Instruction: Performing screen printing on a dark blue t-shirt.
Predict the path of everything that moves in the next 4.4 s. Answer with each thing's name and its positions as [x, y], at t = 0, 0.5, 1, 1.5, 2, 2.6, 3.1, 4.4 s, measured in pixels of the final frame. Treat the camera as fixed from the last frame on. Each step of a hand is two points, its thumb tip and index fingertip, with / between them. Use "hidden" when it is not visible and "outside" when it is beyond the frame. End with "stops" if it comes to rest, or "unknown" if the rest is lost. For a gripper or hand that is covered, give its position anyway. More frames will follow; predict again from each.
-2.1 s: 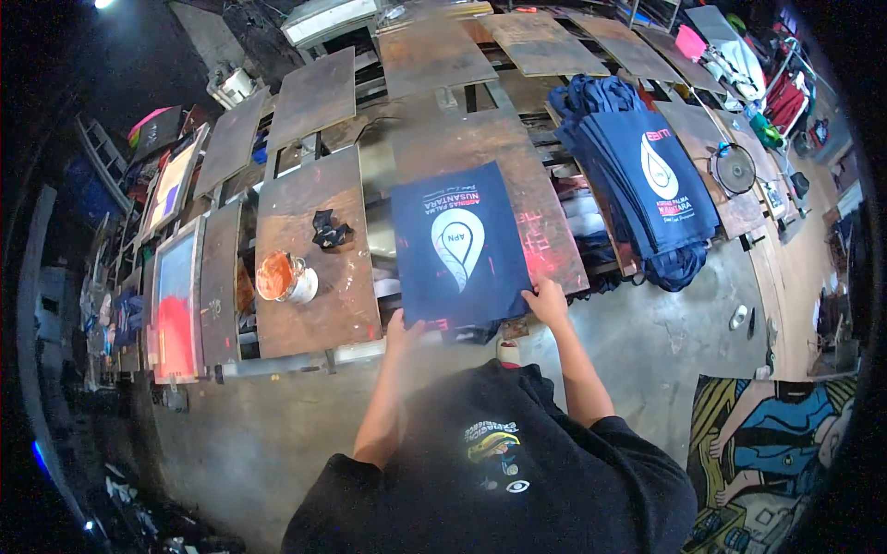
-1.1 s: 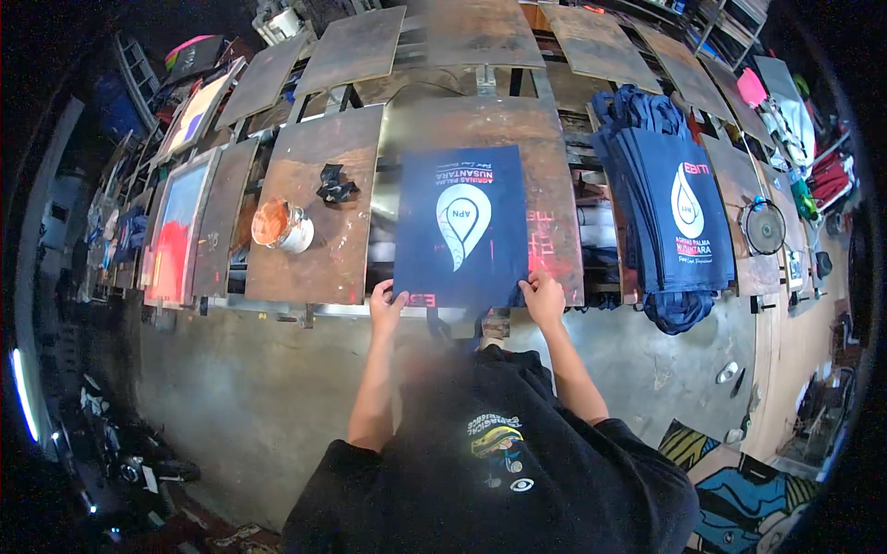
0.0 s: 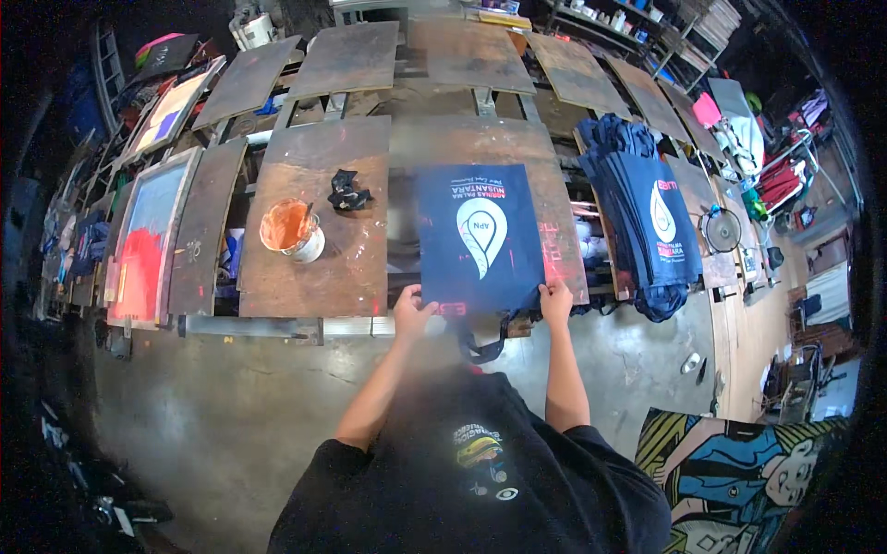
left hand: [436, 306]/[422, 288] [438, 304]/[422, 286] [472, 276]/[457, 250] [465, 275]/[451, 250] [473, 277]/[459, 251] [475, 281]/[459, 255] [475, 278]/[459, 253] [466, 271]/[454, 246]
right hand: [540, 285]/[548, 287] [542, 284]/[549, 286] [488, 265]/[493, 240] [464, 276]/[463, 250] [460, 203]/[471, 178] [437, 187]/[434, 165] [465, 186]/[477, 167] [495, 260]/[506, 231]

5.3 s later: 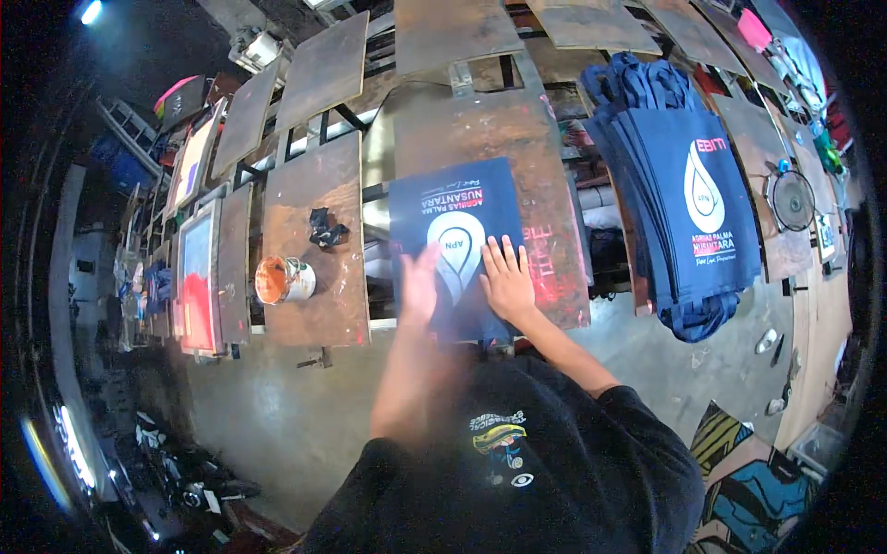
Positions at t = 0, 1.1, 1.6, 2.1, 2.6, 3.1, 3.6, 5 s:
left hand: [413, 257]/[432, 238] [443, 231]/[420, 208] [451, 217]/[429, 193] [440, 271]/[420, 247] [385, 304]/[379, 288] [275, 453]/[266, 422] unknown
right hand: [483, 276]/[487, 246] [462, 220]/[479, 188] [461, 217]/[479, 185] [473, 275]/[487, 238] [429, 293]/[450, 252] [322, 463]/[317, 418] [301, 485]/[292, 449] [221, 426]/[228, 422]

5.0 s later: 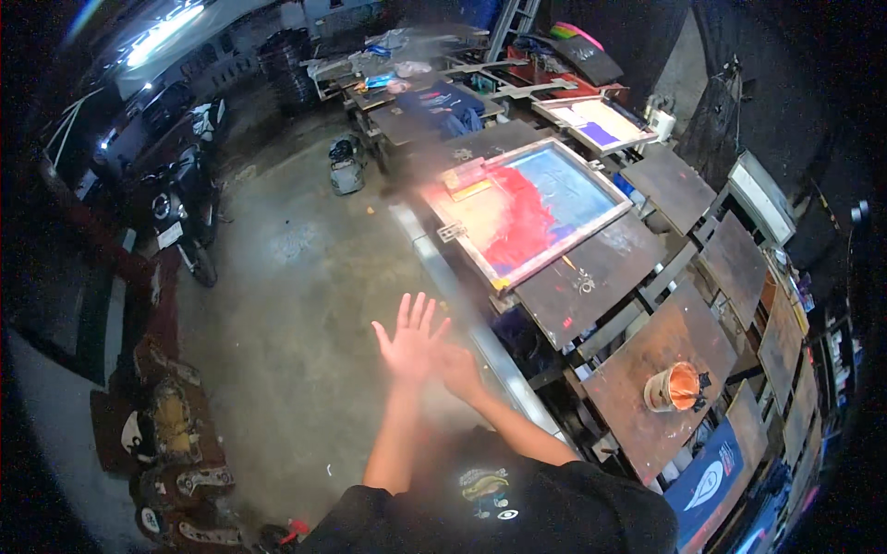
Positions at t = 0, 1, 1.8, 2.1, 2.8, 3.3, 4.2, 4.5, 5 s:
screen printing frame with red ink: [527, 211] [527, 211] [523, 206] [527, 211] [523, 196] [516, 201] [518, 205] [543, 206] [587, 359]
left hand: [371, 322]/[408, 292] [392, 234]/[418, 239] [418, 176]/[419, 181] [439, 179]/[424, 195] [443, 164]/[442, 186] [436, 167]/[437, 183] [441, 165]/[448, 181] [451, 155]/[458, 171] [512, 223]/[519, 246]
right hand: [428, 354]/[434, 360] [495, 276]/[503, 277] [507, 282]/[535, 296] [508, 279]/[525, 296] [529, 278]/[534, 295] [505, 279]/[496, 305] [486, 258]/[480, 278] [488, 280]/[485, 299] [452, 428]/[452, 440]

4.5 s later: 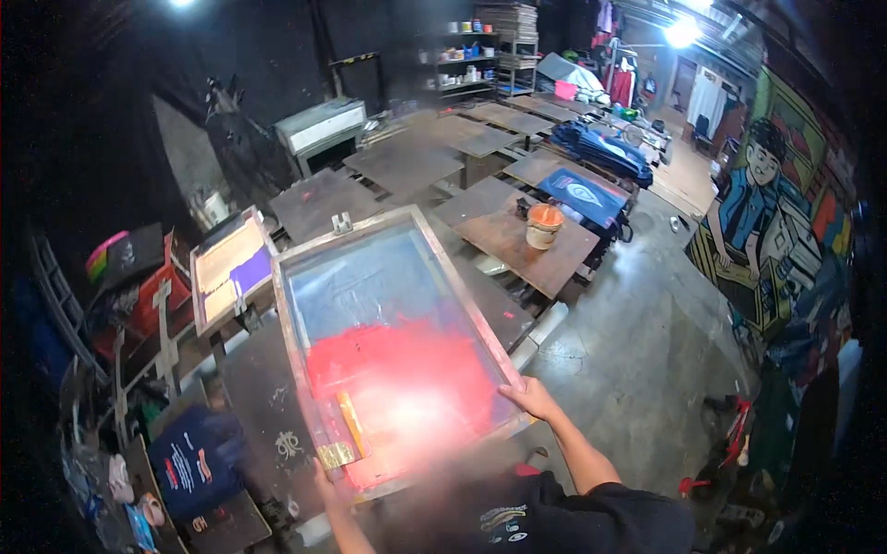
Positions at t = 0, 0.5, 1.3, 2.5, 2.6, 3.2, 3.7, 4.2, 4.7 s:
screen printing frame with red ink: [388, 343] [573, 285] [670, 270] [645, 226] [642, 225] [625, 206] [602, 186] [588, 176] [578, 177]
left hand: [313, 459]/[333, 450] [439, 370]/[456, 365] [577, 294]/[587, 304] [588, 267]/[592, 272] [591, 271]/[595, 275] [599, 254]/[601, 258] [574, 240]/[576, 245] [570, 233]/[573, 237] [565, 248]/[570, 246]
right hand: [502, 389]/[511, 393] [637, 366]/[633, 370] [698, 353]/[691, 360] [687, 269]/[685, 280] [685, 266]/[684, 277] [667, 236]/[670, 246] [648, 211]/[652, 219] [632, 192]/[639, 200] [622, 183]/[632, 190]

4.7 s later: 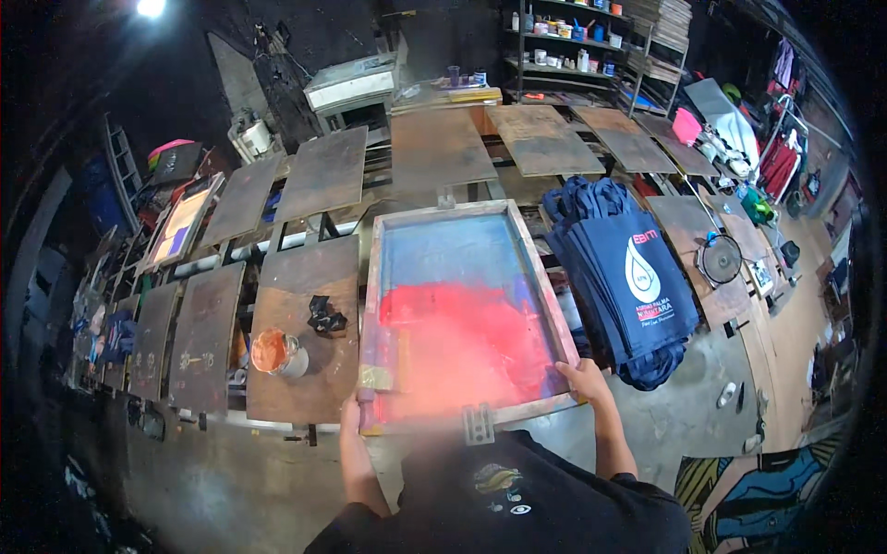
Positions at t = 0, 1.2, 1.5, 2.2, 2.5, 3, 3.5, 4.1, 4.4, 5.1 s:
left hand: [353, 389]/[366, 390] [367, 384]/[381, 381] [370, 386]/[383, 383] [365, 389]/[374, 384] [368, 391]/[375, 387] [368, 381]/[381, 386] [383, 384]/[397, 389] [459, 422]/[476, 426] [494, 409]/[521, 411] [602, 364]/[626, 364]
right hand: [559, 366]/[574, 387] [552, 359]/[564, 365] [551, 360]/[558, 362] [548, 360]/[564, 360] [545, 362]/[558, 363] [547, 363]/[560, 365] [573, 394]/[580, 390] [462, 470]/[474, 450] [514, 453]/[524, 422] [620, 391]/[633, 361]

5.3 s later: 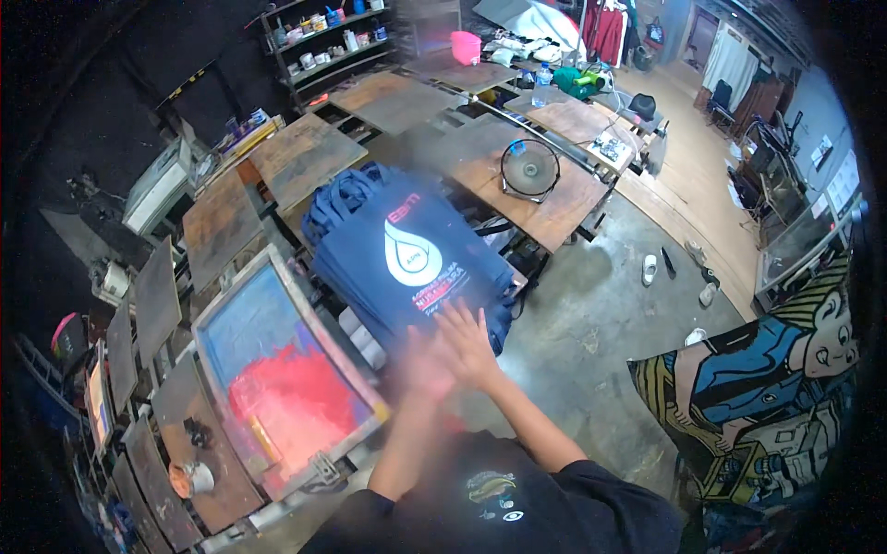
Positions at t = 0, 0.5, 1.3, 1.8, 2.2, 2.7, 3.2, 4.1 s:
left hand: [406, 328]/[453, 315] [414, 263]/[447, 253] [384, 281]/[404, 262] [362, 363]/[371, 299] [329, 477]/[304, 438] [339, 472]/[308, 467] [280, 467]/[251, 458] [270, 477]/[248, 459]
right hand: [436, 355]/[440, 317] [439, 286]/[431, 262] [430, 303]/[420, 282] [400, 317]/[385, 294] [372, 467]/[365, 471] [335, 497]/[315, 469] [262, 471]/[262, 466] [242, 441]/[245, 438]

